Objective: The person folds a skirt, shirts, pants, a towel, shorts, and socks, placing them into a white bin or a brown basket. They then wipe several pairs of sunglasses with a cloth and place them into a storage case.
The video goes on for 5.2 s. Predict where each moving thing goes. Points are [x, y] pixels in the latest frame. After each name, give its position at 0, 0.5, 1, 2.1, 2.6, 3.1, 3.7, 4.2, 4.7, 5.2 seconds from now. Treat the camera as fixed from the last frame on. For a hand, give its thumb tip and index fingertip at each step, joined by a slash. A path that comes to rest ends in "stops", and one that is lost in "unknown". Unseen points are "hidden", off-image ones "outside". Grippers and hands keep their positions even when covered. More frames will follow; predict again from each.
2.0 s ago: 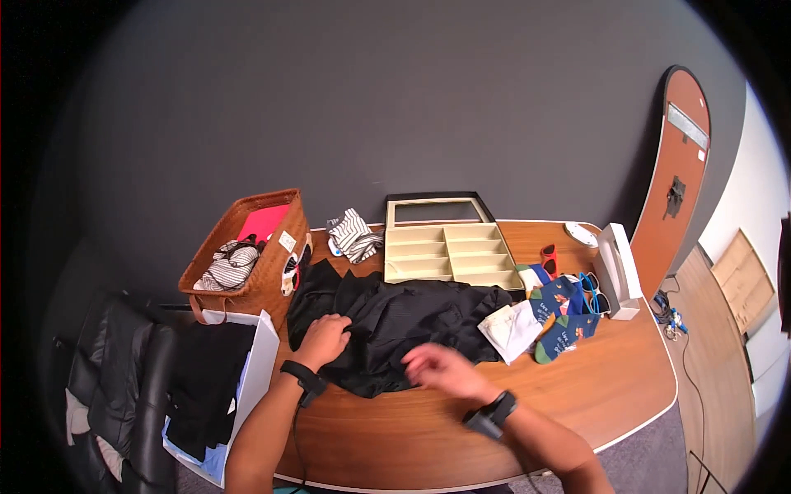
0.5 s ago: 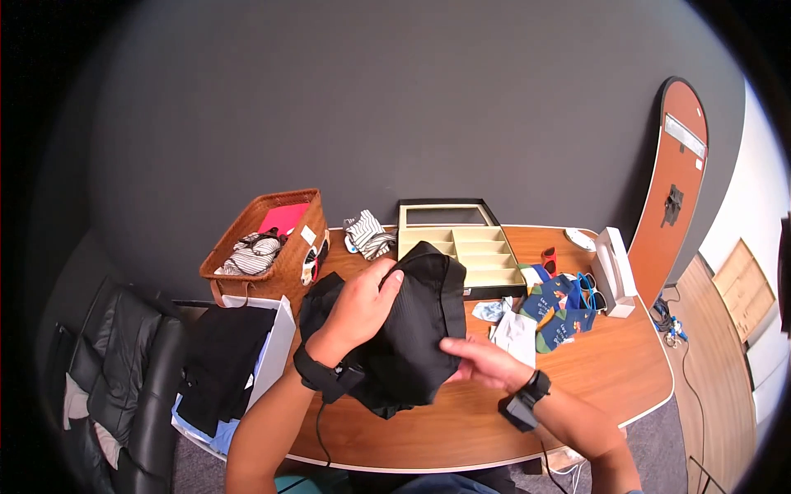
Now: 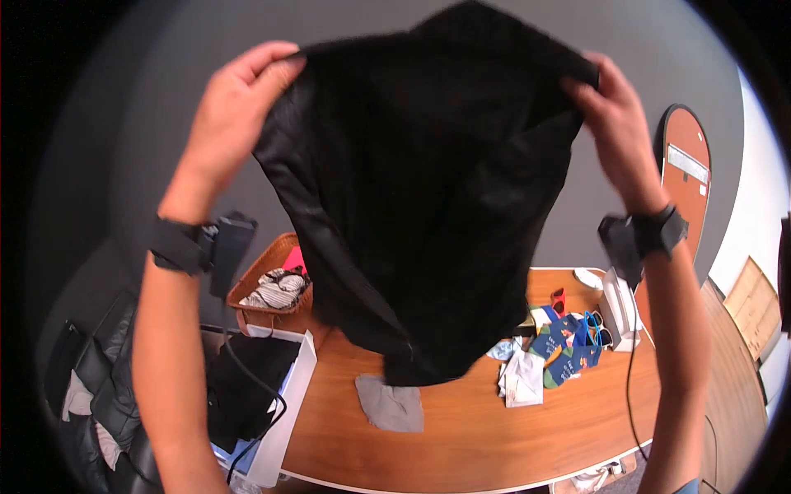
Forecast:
black striped dress shirt: [420, 185] [439, 231] [427, 321] [407, 335] [430, 358] [428, 348] [402, 341] [388, 297] [351, 315] [357, 340]
left hand: [295, 66]/[304, 62] [290, 87]/[295, 89] [318, 189]/[318, 201] [333, 217]/[341, 210] [433, 258]/[448, 216] [369, 198]/[378, 179] [357, 200]/[351, 199] [279, 124]/[276, 123] [283, 137]/[281, 132] [277, 196]/[272, 167]
right hand: [568, 86]/[560, 66] [578, 56]/[561, 31] [527, 191]/[507, 156] [454, 209]/[439, 224] [433, 220]/[410, 235] [443, 280]/[400, 257] [432, 316]/[443, 282] [460, 253]/[482, 263] [397, 324]/[408, 321] [393, 311]/[376, 288]

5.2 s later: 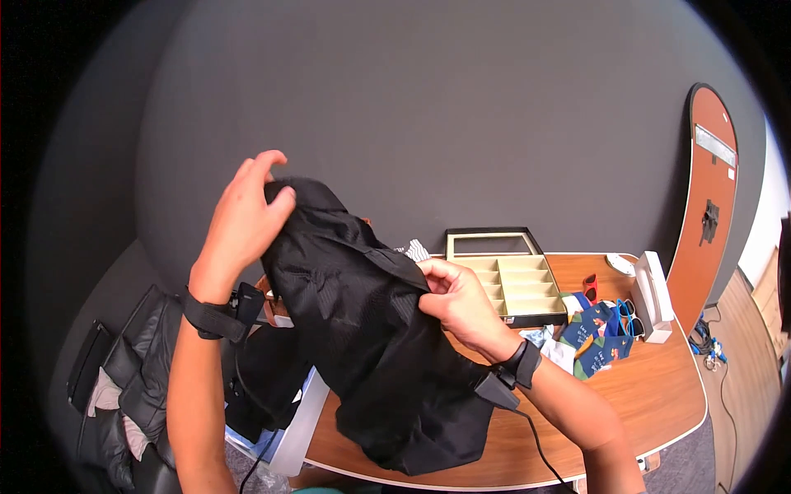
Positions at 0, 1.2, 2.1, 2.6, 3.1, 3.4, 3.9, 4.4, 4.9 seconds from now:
black striped dress shirt: [377, 333] [401, 383] [381, 326] [377, 264] [468, 265] [472, 400] [481, 384] [469, 388] [444, 371]
left hand: [290, 190]/[283, 161] [397, 316]/[399, 310] [387, 186]/[378, 198] [263, 86]/[275, 98] [300, 176]/[295, 191] [382, 348]/[375, 349] [378, 362]/[370, 365] [358, 360]/[352, 363] [325, 352]/[321, 357]
right hand: [416, 303]/[397, 280] [410, 346]/[404, 301] [435, 331]/[431, 319] [512, 261]/[507, 263] [646, 183]/[620, 170] [539, 350]/[533, 347] [511, 300]/[502, 285] [586, 414]/[593, 398] [571, 337]/[574, 333]

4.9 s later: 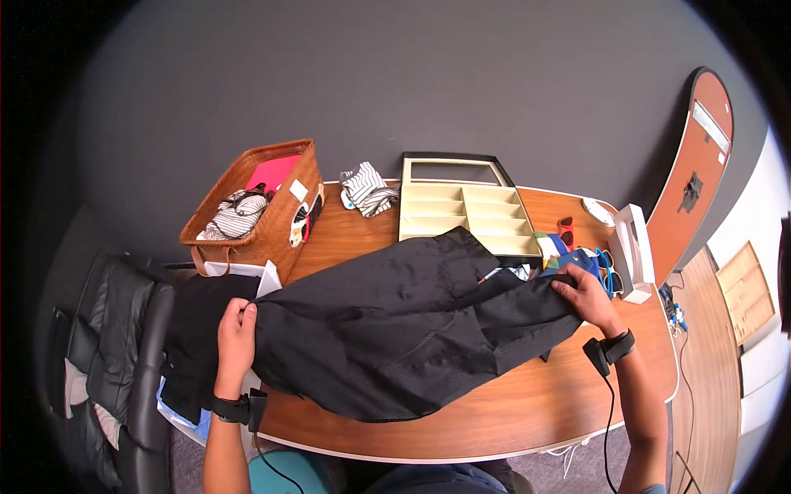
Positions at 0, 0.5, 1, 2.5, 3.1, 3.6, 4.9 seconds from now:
black striped dress shirt: [402, 327] [415, 334] [412, 328] [435, 396] [407, 387] [402, 382] [420, 368]
left hand: [255, 307]/[253, 313] [277, 329]/[279, 317] [270, 349]/[260, 330] [323, 378]/[315, 365] [319, 395]/[307, 382] [321, 394]/[308, 382] [294, 368]/[285, 358]
right hand: [556, 289]/[558, 285] [568, 335]/[572, 332] [535, 263]/[541, 257] [576, 336]/[582, 319] [442, 280]/[451, 269] [458, 252]/[465, 235] [594, 268]/[591, 253]

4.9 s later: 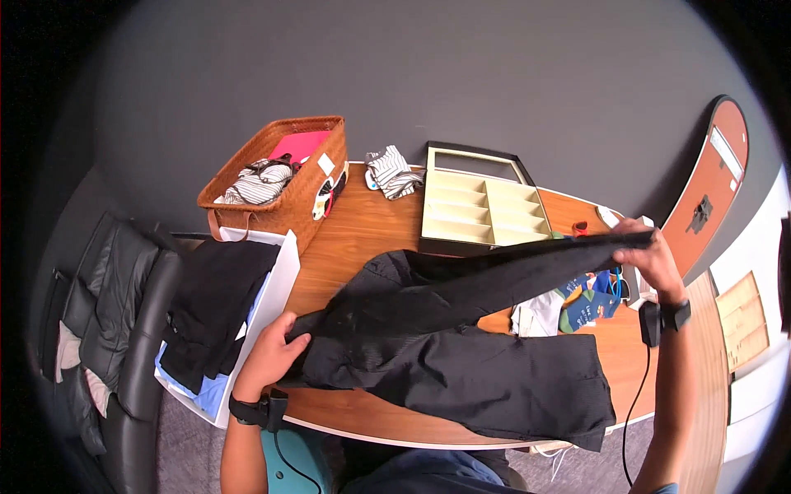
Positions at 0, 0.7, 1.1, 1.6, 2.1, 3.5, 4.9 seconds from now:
black striped dress shirt: [445, 346] [473, 376] [479, 377] [478, 373] [438, 347] [511, 355] [515, 376]
left hand: [309, 340]/[300, 330] [400, 364]/[399, 302] [413, 348]/[419, 322] [370, 362]/[376, 343] [313, 298]/[319, 287] [456, 360]/[440, 330] [502, 363]/[479, 320]
right hand: [614, 264]/[612, 251] [579, 414]/[561, 405] [605, 381]/[600, 365] [585, 416]/[563, 398] [434, 389]/[420, 363] [504, 391]/[502, 364] [537, 371]/[544, 337]

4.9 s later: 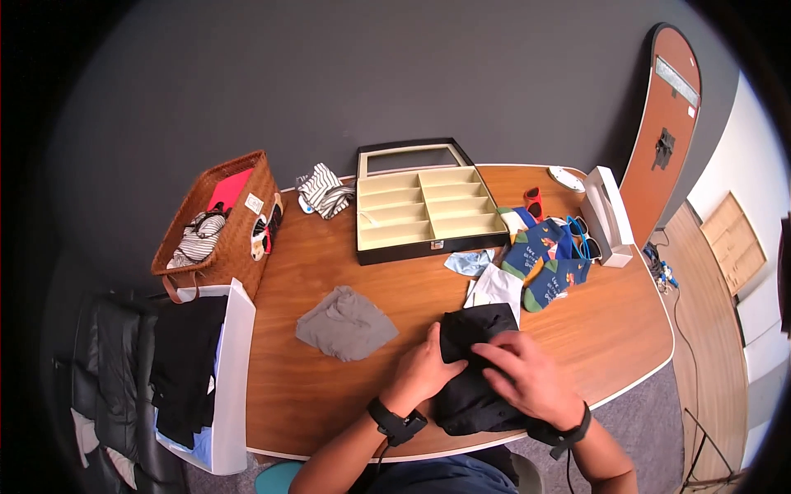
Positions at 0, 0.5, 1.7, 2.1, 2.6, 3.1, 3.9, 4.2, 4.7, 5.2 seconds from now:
black striped dress shirt: [476, 377] [484, 371] [193, 123] [227, 188] [218, 196] stops
gray tights: [345, 325] [345, 325] [345, 325] [345, 325] [353, 329] [363, 340] [380, 353] [384, 363] [406, 400] [437, 393]
left hand: [466, 362]/[433, 322] [470, 386]/[474, 350] [182, 142]/[173, 136] [227, 208]/[222, 204] [346, 313]/[341, 288] [344, 341]/[344, 319] [284, 327]/[297, 315] [291, 333]/[300, 323] [333, 356]/[322, 332] [404, 414]/[397, 400]
right hand: [495, 370]/[491, 335] [502, 344]/[516, 307] [381, 351]/[365, 337] [380, 359]/[363, 347] [382, 353]/[371, 337] [391, 350]/[379, 332] [465, 336]/[456, 310] [462, 355]/[458, 337] [492, 338]/[496, 306] [547, 309]/[543, 286]

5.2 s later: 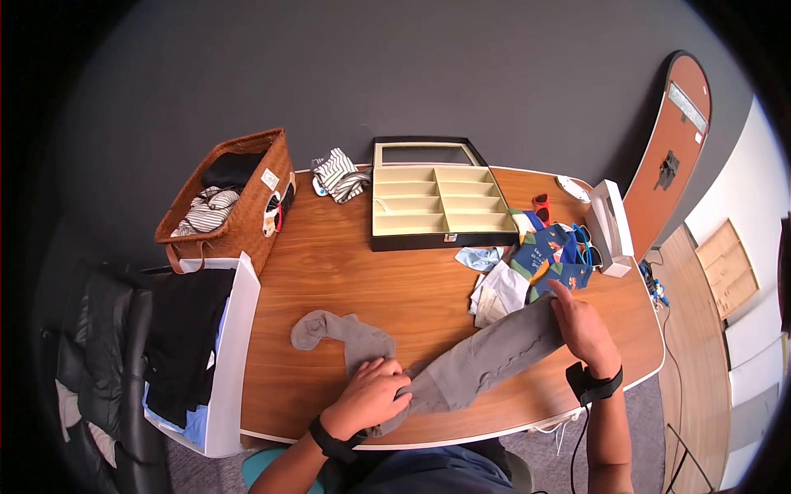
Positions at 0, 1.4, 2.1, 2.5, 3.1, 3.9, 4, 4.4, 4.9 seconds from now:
gray tights: [445, 380] [496, 364] [503, 368] [498, 369] [492, 368] [494, 376] [495, 374] [491, 375] [505, 386]
left hand: [411, 400]/[404, 386] [324, 388]/[321, 370] [286, 361]/[284, 352] [270, 345]/[270, 340] [272, 342]/[274, 337] [291, 414]/[288, 402] [303, 408]/[299, 390] [312, 389]/[305, 378] [272, 332]/[269, 329]
right hand: [556, 305]/[553, 283] [655, 307]/[649, 293] [626, 356]/[629, 334] [610, 365]/[608, 357] [608, 335]/[613, 317] [624, 387]/[624, 380] [623, 385]/[621, 376] [614, 375]/[612, 365] [630, 351]/[628, 353]

